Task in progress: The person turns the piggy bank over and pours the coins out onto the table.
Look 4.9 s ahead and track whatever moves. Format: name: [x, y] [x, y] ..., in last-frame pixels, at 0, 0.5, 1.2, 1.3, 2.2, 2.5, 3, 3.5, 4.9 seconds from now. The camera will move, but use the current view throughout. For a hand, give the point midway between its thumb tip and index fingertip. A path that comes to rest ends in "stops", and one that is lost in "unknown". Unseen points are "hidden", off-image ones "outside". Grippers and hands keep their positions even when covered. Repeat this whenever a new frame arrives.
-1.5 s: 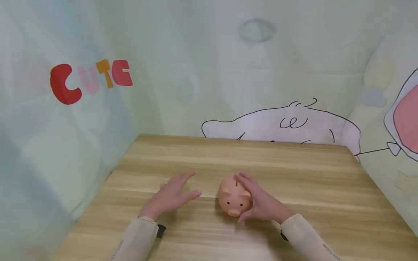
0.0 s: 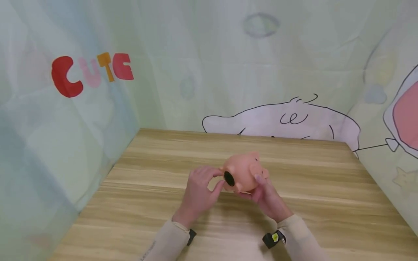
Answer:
left hand: [216, 177] [223, 180] [222, 177] [222, 177] [222, 173] [221, 173] [220, 173] [219, 175] [180, 191]

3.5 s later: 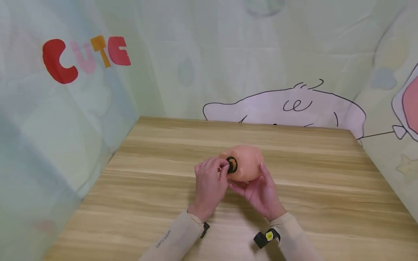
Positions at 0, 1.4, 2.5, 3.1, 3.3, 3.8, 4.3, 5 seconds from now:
pink piggy bank: [244, 163] [245, 169] [244, 170] [242, 174] [241, 176] [237, 177] [238, 177] [240, 172]
round black stopper: [228, 167] hidden hidden [186, 186] stops
left hand: [220, 164] [181, 181] [207, 168] [220, 162] [223, 163] stops
right hand: [243, 159] [245, 162] [240, 164] [237, 169] [237, 169] [235, 171] [236, 170] [241, 166]

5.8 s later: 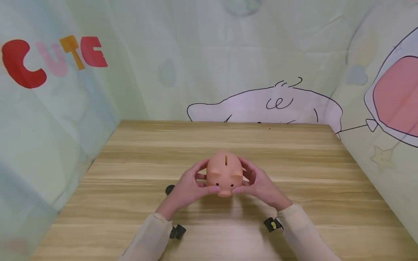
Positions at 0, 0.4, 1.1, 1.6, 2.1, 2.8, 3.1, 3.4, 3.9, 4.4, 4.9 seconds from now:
pink piggy bank: [225, 174] [225, 174] [224, 172] [223, 172] [225, 171] [224, 169] [224, 170] [225, 171] [222, 170] [222, 168] [223, 161]
left hand: [209, 171] [208, 172] [207, 173] [207, 172] [207, 171] [203, 171] [206, 171] [205, 168] [203, 166] [207, 161] [207, 161]
right hand: [225, 172] [225, 173] [224, 172] [224, 171] [226, 171] [228, 171] [226, 170] [227, 169] [225, 167] [224, 163] [224, 162]

